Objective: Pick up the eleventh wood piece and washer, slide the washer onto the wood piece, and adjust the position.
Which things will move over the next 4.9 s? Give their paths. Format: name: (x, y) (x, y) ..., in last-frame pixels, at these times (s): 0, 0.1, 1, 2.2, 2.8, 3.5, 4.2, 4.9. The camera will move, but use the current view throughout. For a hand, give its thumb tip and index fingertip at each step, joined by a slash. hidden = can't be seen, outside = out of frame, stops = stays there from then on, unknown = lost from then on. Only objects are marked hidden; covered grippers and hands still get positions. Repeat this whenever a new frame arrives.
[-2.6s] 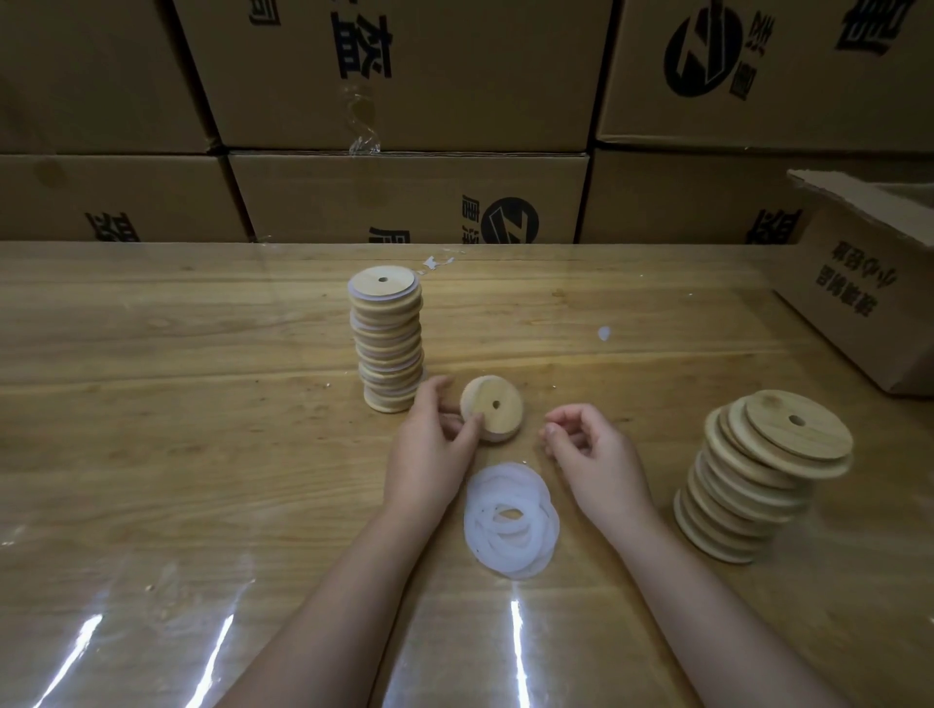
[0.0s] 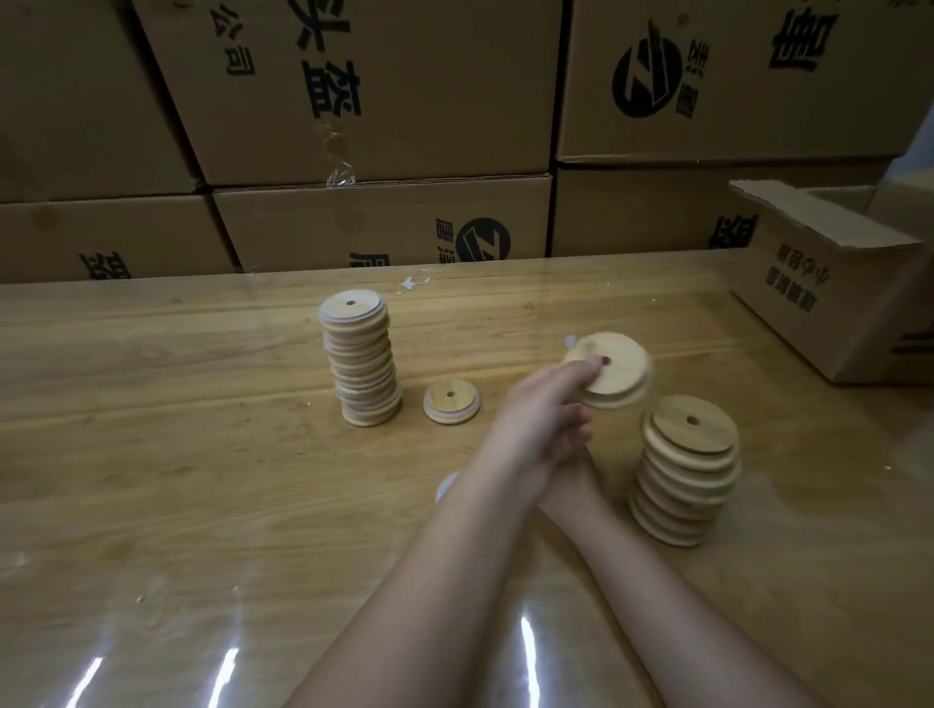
round grooved wooden lid: (607, 368) (529, 362) (453, 408) (468, 424) (481, 431) stops
translucent white ring washer: hidden hidden hidden (475, 514) (486, 443) stops
left hand: (599, 364)/(600, 370) (525, 361)/(529, 361) (444, 417)/(443, 404) (454, 428)/(453, 400) (463, 440)/(468, 432) (468, 433)/(467, 428) (462, 428)/(465, 428) (463, 426)/(470, 408)

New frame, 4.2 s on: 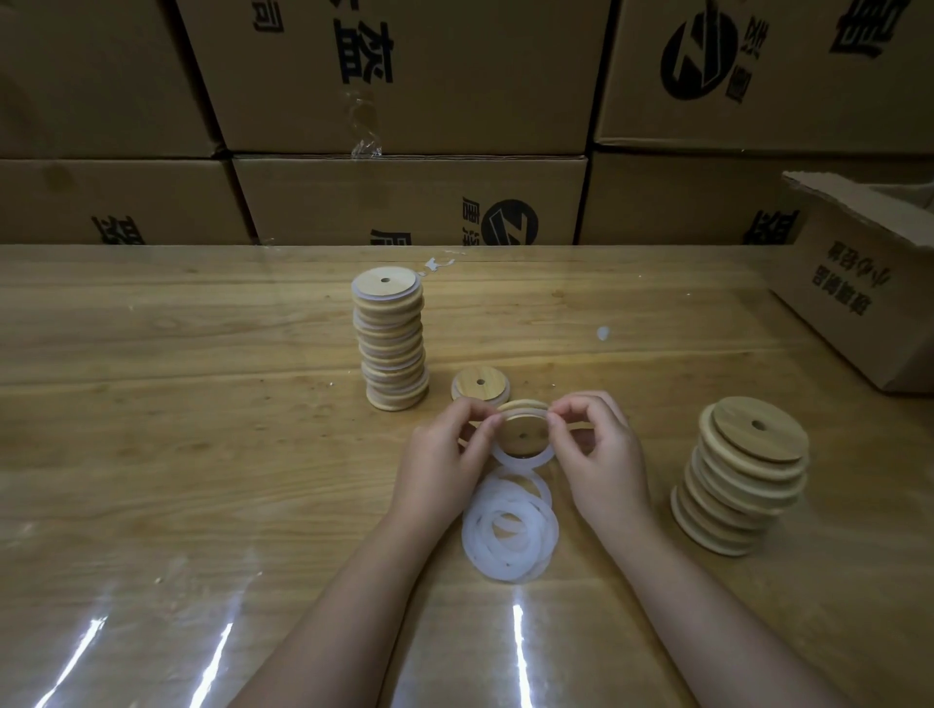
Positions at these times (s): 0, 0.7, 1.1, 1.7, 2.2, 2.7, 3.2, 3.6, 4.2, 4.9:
left hand: (498, 418)/(501, 419) (500, 416)/(507, 398) (502, 422)/(507, 395) (496, 418)/(502, 394) (512, 425)/(513, 393) (506, 423)/(509, 401) (504, 421)/(505, 400) (503, 422)/(503, 398) (501, 425)/(506, 391) (496, 426)/(501, 397)

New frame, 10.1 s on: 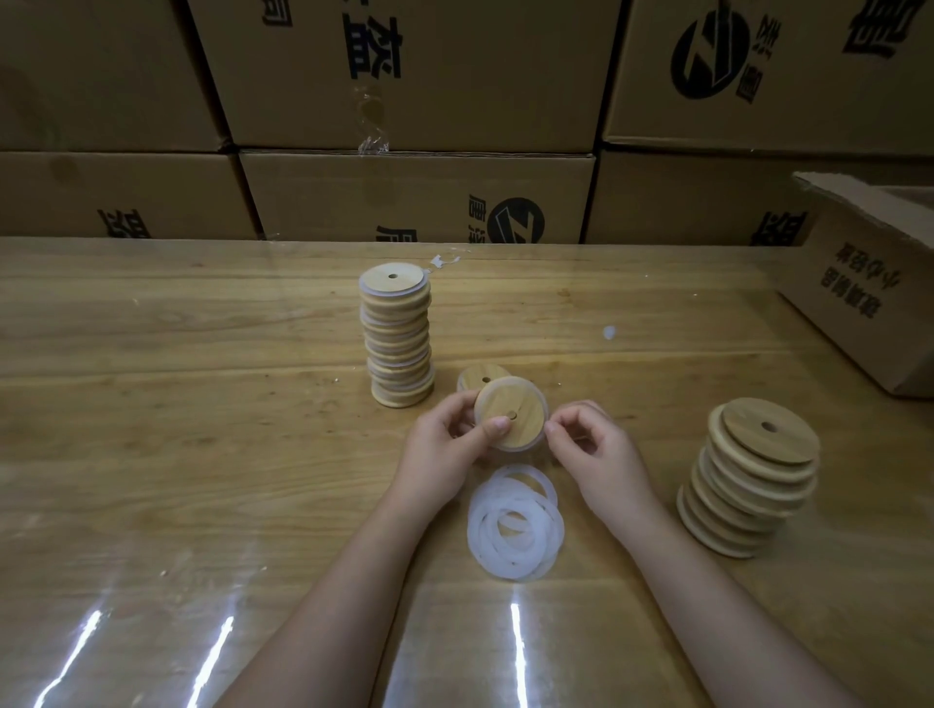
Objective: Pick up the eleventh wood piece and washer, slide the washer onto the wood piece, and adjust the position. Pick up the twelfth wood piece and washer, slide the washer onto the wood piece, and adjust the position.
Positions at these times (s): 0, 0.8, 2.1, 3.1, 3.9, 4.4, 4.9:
round grooved wooden lid: (511, 413) (510, 412) (483, 390) (481, 373) stops
round grooved wooden lid: (765, 436) (765, 436) (765, 436) (765, 436) (765, 436) (759, 433) (574, 378)
translucent white ring washer: (511, 415) (510, 412) (483, 390) (481, 372) stops
left hand: (506, 420)/(501, 399) (498, 406)/(489, 399) (478, 414)/(443, 373) (487, 428)/(477, 373) (611, 438)/(610, 423) (770, 415)/(706, 414) (562, 372)/(558, 387)
right hand: (544, 426)/(544, 436) (527, 431)/(544, 413) (513, 457)/(493, 417) (521, 444)/(510, 435) (528, 456)/(516, 425) unknown

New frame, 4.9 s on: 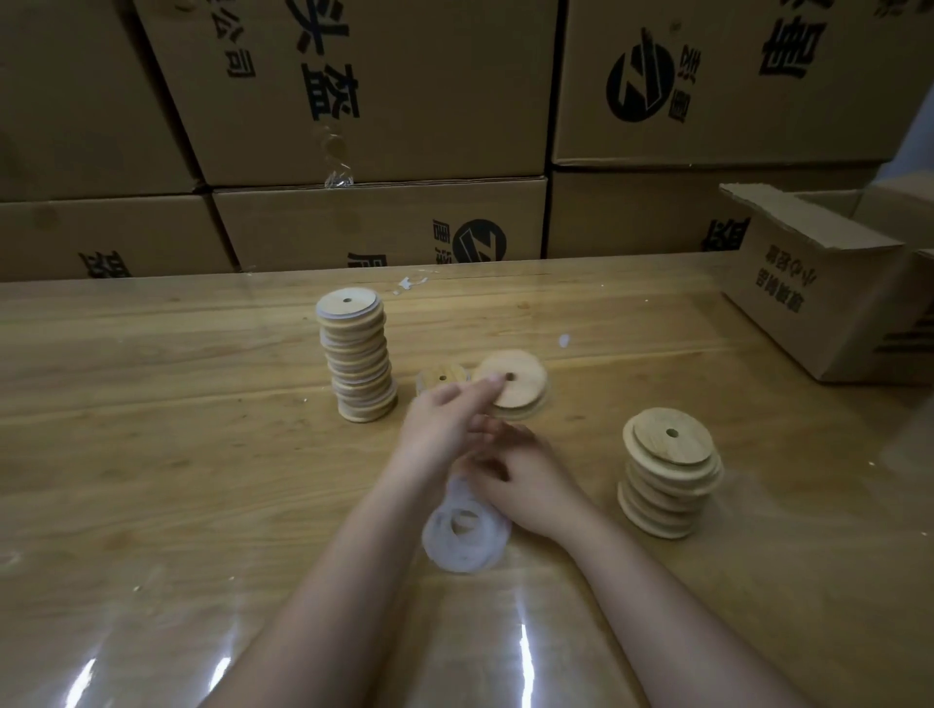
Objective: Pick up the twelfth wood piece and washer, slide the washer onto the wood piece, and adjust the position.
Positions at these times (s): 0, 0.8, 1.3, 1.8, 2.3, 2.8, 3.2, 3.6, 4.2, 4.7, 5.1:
round grooved wooden lid: (511, 382) (447, 415) (462, 428) (468, 433) (468, 436) (469, 436) (469, 434) (466, 433) stops
translucent white ring washer: hidden (461, 508) (478, 461) (480, 443) (474, 445) (475, 447) (475, 445) (472, 442) (469, 445) stops
left hand: (501, 378)/(499, 393) (438, 425)/(428, 410) (450, 433)/(442, 419) (468, 446)/(465, 423) (456, 430)/(454, 427) (449, 428)/(451, 425) (448, 427)/(450, 427) (443, 424)/(445, 427) (452, 428)/(456, 404) (447, 428)/(449, 412) (444, 427)/(447, 413)
right hand: (457, 476)/(458, 453) (454, 482)/(455, 481) (484, 435)/(482, 432) (489, 426)/(488, 427) (493, 424)/(494, 425) (499, 423)/(497, 424) (499, 422)/(496, 425) (497, 424)/(494, 425) stops

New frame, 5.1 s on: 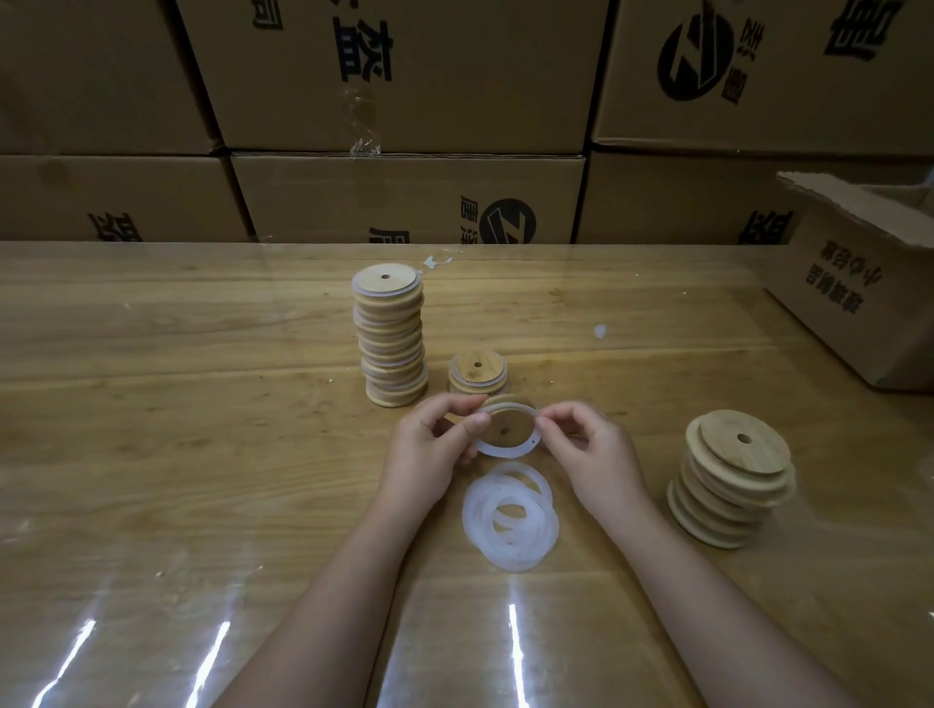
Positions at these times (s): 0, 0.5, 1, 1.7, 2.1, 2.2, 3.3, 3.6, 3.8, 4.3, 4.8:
left hand: (484, 417)/(489, 403) (495, 422)/(498, 394) (494, 420)/(504, 393) (491, 421)/(501, 386) (504, 428)/(504, 394) (502, 427)/(504, 393) (489, 421)/(489, 394) (490, 423)/(494, 395) (491, 422)/(495, 395) (503, 432)/(500, 397) (500, 432)/(500, 403)

